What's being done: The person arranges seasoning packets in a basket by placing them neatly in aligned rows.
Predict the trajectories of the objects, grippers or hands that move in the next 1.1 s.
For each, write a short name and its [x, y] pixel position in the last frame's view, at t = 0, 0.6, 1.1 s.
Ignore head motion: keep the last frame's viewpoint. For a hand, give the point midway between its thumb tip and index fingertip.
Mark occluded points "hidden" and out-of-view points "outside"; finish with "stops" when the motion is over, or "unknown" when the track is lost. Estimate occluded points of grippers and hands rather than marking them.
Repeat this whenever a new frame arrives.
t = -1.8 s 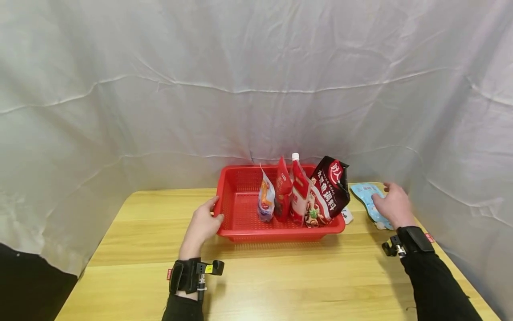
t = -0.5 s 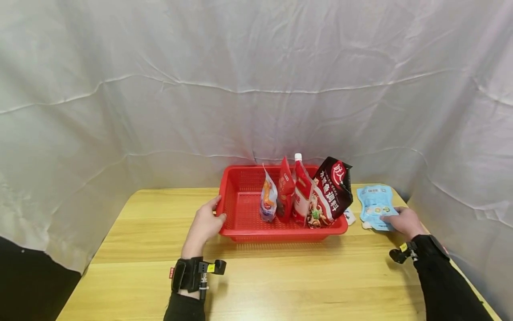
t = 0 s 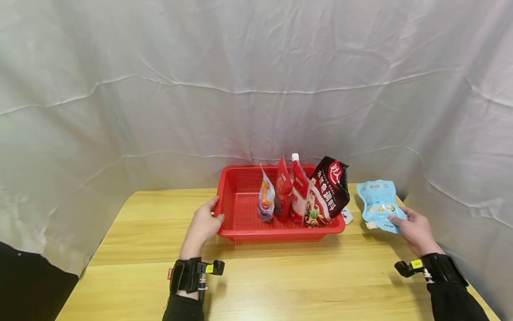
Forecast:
light blue Heinz salad dressing pouch: [380, 205] [387, 196] hidden

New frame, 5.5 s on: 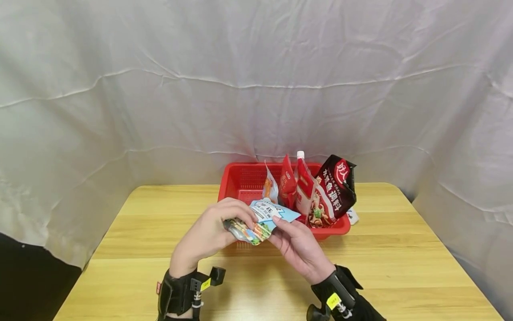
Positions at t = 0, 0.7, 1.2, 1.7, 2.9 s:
left hand: [253, 231] [229, 204] [248, 207] [252, 216] unknown

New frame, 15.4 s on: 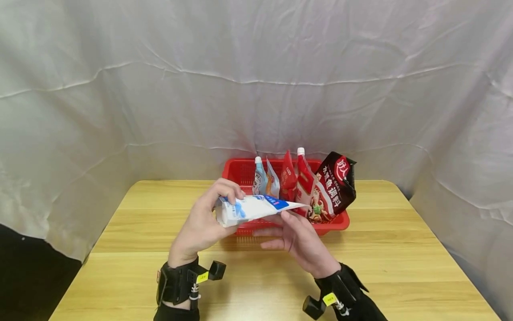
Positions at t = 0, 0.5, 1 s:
white and blue salt pouch: [259, 208] [274, 212] hidden
left hand: [240, 213] [257, 221] unknown
right hand: [274, 209] [284, 204] unknown

